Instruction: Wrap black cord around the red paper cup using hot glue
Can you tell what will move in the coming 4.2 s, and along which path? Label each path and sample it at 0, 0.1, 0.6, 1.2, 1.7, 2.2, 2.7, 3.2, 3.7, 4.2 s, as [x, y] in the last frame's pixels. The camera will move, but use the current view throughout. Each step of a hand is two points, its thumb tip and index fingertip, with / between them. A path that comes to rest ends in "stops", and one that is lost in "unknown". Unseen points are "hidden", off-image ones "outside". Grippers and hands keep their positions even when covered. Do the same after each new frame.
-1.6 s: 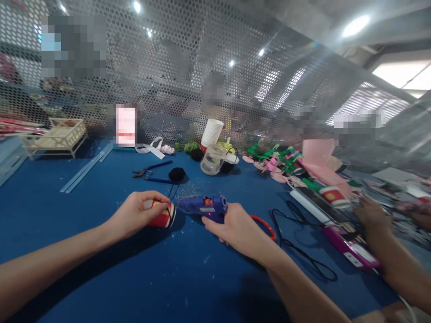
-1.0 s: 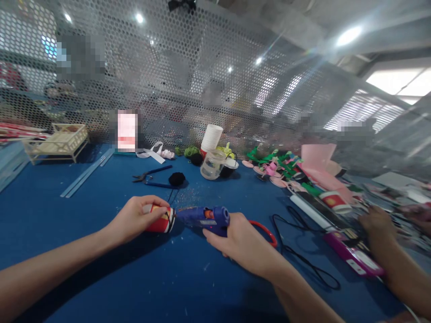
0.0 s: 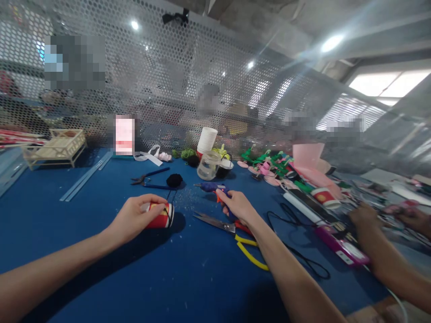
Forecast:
red paper cup: [159, 215] [159, 216] [162, 220] [162, 221] [163, 223] [163, 220] [162, 219] [162, 219] [161, 219] [154, 210]
blue hot glue gun: [214, 188] [214, 189] [219, 199] stops
black cord: [170, 203] [170, 203] [175, 203] [177, 210] [178, 211] [177, 210] [176, 209] [177, 209] [176, 208] [170, 202]
left hand: [167, 205]/[167, 206] [167, 205]/[168, 206] [169, 209]/[171, 210] [169, 209]/[170, 204] [173, 212]/[173, 212] [170, 213]/[172, 210] [169, 211]/[171, 207] [168, 212]/[171, 208] [170, 213]/[171, 210] [162, 197]/[162, 193]
right hand: [215, 189]/[220, 202] [215, 190]/[222, 202] [183, 190]/[176, 205] [176, 189]/[175, 192] [177, 189]/[177, 196] [176, 191]/[175, 199] [176, 191]/[176, 198] [177, 189]/[177, 198] [171, 198]/[175, 208] [165, 206]/[173, 212]

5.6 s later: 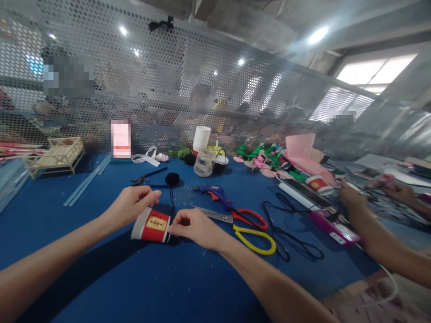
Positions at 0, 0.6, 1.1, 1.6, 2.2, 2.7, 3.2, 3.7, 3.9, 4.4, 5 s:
red paper cup: [152, 226] [149, 227] [147, 222] [158, 213] [169, 226] [158, 211] stops
blue hot glue gun: [215, 192] [213, 191] [204, 177] [204, 185] [191, 195] [200, 198] [197, 204] stops
black cord: [172, 210] [172, 208] [170, 208] [174, 202] [183, 220] [170, 200] stops
left hand: [161, 194]/[157, 204] [164, 212]/[160, 200] [154, 214]/[148, 203] [167, 204]/[169, 202] [175, 220]/[181, 217] [164, 201]/[165, 203] stops
right hand: [166, 231]/[175, 233] [220, 199]/[221, 201] [211, 191]/[208, 183] [199, 201]/[193, 201] [186, 209]/[178, 204] [196, 211]/[201, 220] [197, 215]/[206, 223] stops

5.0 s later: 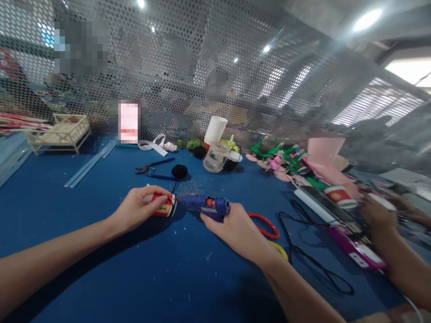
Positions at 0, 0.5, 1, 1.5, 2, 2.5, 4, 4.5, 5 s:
blue hot glue gun: [207, 205] [208, 203] [208, 203] [207, 199] [205, 200] [207, 204] [208, 203] [208, 203] [217, 181]
right hand: [206, 214]/[213, 221] [207, 214]/[215, 219] [206, 213]/[217, 218] [207, 210]/[215, 216] [206, 210]/[214, 216] [207, 212]/[215, 218] [204, 215]/[208, 223] [203, 216]/[206, 225] [217, 185]/[220, 197]

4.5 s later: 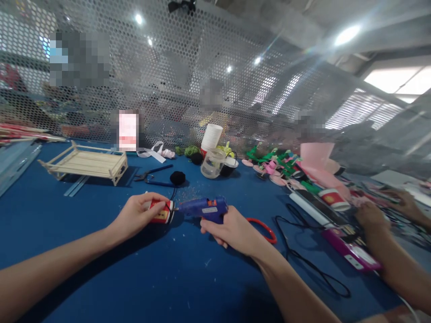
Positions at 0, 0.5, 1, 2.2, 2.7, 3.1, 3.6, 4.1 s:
red paper cup: [160, 211] [160, 210] [160, 210] [168, 222] [169, 225] [169, 226] [168, 223] [167, 223]
blue hot glue gun: [207, 209] [215, 187] [218, 190] [224, 194] stops
black cord: [172, 200] [173, 199] [172, 200] [186, 208] [187, 210] [185, 213] stops
left hand: [167, 203]/[169, 204] [167, 202]/[169, 203] [166, 203]/[169, 204] [175, 213]/[177, 211] [176, 217]/[179, 216] [177, 220]/[179, 218] [174, 218]/[178, 216] [173, 218]/[175, 215]
right hand: [202, 222]/[205, 231] [215, 192]/[218, 203] [223, 190]/[225, 195] [192, 187]/[190, 194] [189, 190]/[188, 200] [185, 194]/[185, 204] [180, 200]/[184, 211] [178, 204]/[185, 215]

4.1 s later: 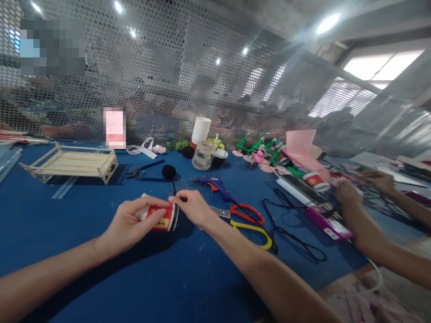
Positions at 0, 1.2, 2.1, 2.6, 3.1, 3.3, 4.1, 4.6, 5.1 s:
red paper cup: [159, 216] [158, 199] [157, 197] [155, 198] [149, 201] [148, 201] [156, 209] [152, 216] [155, 205]
black cord: [175, 204] [172, 195] [171, 191] [171, 192] [169, 193] [169, 192] [168, 203] [165, 210] [164, 196]
left hand: [164, 211]/[167, 208] [147, 180]/[150, 181] [114, 172]/[109, 158] [128, 182]/[127, 180] [152, 180]/[161, 193] [157, 193]/[161, 198] [166, 201]/[162, 212] [165, 207]/[160, 211] [165, 200]/[164, 206]
right hand: [170, 198]/[178, 207] [167, 203]/[174, 206] [167, 202]/[174, 205] [166, 203]/[175, 207] [162, 212]/[170, 214] [167, 203]/[173, 205] [175, 194]/[157, 200] [167, 201]/[155, 198] [221, 183]/[217, 181]

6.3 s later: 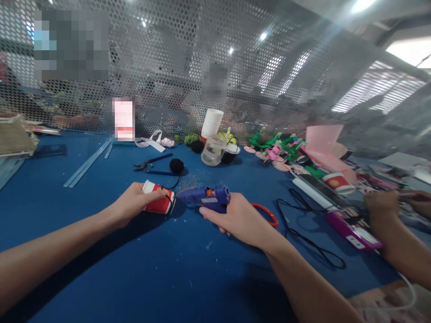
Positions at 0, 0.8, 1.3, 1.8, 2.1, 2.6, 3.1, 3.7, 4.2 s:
right hand: [202, 208]/[213, 218] [207, 214]/[219, 221] [208, 213]/[216, 221] [209, 215]/[221, 224] [209, 214]/[219, 223] [206, 206]/[215, 215] [207, 209]/[217, 217] [209, 217]/[222, 225] [208, 213]/[218, 221]

